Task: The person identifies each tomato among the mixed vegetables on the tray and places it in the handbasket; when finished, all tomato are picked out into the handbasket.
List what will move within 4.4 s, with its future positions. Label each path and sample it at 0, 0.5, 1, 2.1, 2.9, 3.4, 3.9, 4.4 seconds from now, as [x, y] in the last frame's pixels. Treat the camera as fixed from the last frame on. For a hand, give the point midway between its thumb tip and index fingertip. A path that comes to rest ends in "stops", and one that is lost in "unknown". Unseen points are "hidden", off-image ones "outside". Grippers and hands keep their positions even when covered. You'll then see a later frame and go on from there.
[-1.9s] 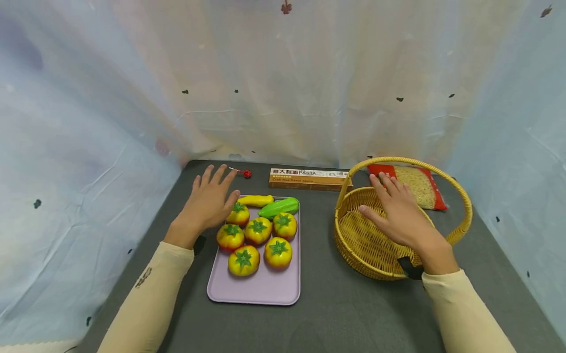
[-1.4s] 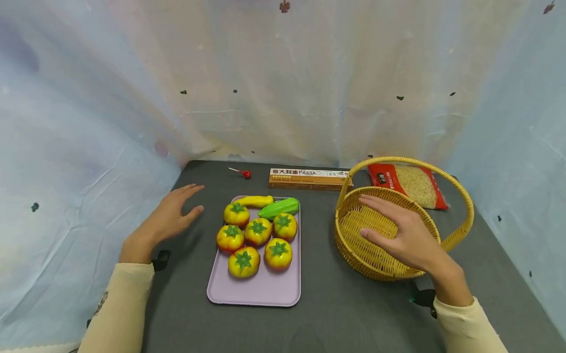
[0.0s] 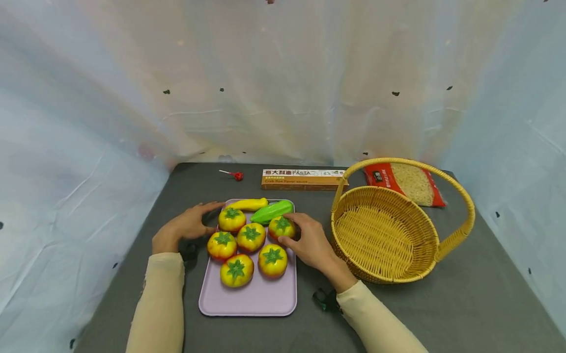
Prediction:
yellow-red tomato: [282, 229] [280, 229] [309, 227] [354, 229] [355, 240] stops
right hand: [277, 228] [277, 228] [307, 227] [354, 229] [351, 223] [303, 229] [276, 259] [271, 260]

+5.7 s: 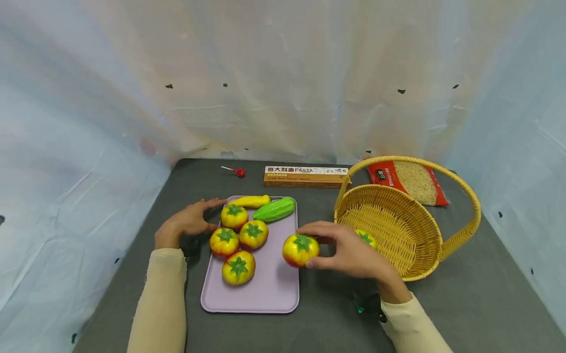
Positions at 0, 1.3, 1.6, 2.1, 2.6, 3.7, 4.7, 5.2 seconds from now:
yellow-red tomato: [301, 250] [367, 247] [361, 241] [365, 246] [361, 241] stops
yellow-red tomato: [254, 234] [254, 234] [254, 234] [254, 234] [254, 234] [254, 235] [266, 233] [345, 252]
right hand: [298, 250] [365, 246] [358, 242] [360, 241] [334, 239] [252, 233] [263, 231] [346, 248]

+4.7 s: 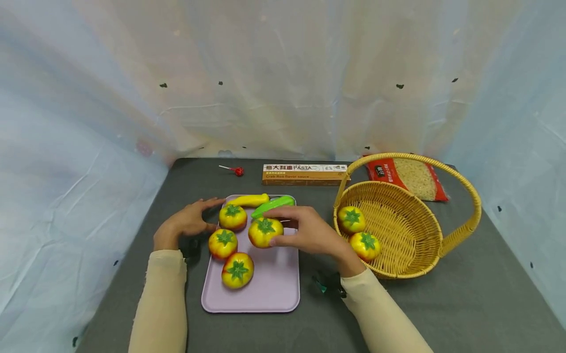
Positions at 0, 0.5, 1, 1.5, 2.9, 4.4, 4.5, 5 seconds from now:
yellow-red tomato: [265, 232] [345, 250] [399, 256] [371, 248] [364, 245] stops
yellow-red tomato: [237, 271] [237, 271] [237, 271] [237, 271] [237, 271] [240, 275] [243, 275] [304, 255]
right hand: [262, 231] [346, 247] [398, 251] [369, 245] [278, 244] [237, 274] [241, 273] [305, 252]

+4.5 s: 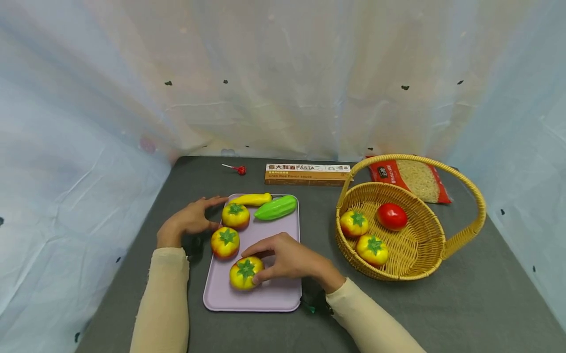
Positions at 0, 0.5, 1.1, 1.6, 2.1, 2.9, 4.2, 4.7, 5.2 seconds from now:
yellow-red tomato: [246, 274] [307, 255] [401, 254] [389, 257] [379, 256] hidden [378, 260] stops
yellow-red tomato: [225, 242] [225, 242] [225, 242] [225, 242] [225, 242] [225, 242] [225, 247] [234, 251] [296, 259]
right hand: [243, 272] [308, 252] [403, 250] [389, 251] [379, 247] [324, 237] [221, 246] [231, 250] [295, 254]

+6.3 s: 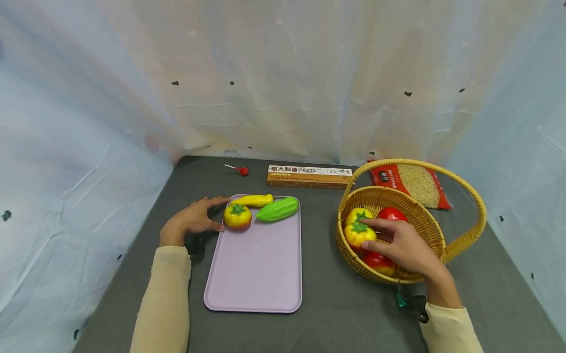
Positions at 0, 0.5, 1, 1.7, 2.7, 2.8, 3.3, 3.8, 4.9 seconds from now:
yellow-red tomato: [238, 217] [238, 217] [238, 217] [237, 216] [231, 216] [231, 217] [262, 228] [360, 222] [386, 231]
right hand: [358, 234] [362, 225] [307, 219] [240, 211] [226, 214] [228, 214] [263, 227] [364, 225] [387, 231]

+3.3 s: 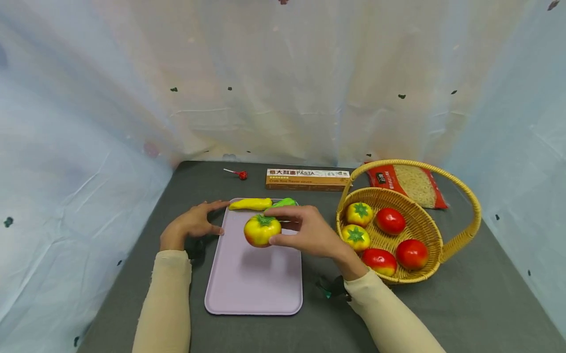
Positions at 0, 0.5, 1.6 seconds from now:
yellow-red tomato: [262, 230] [359, 223] [384, 231]
right hand: [263, 229] [362, 226] [385, 231]

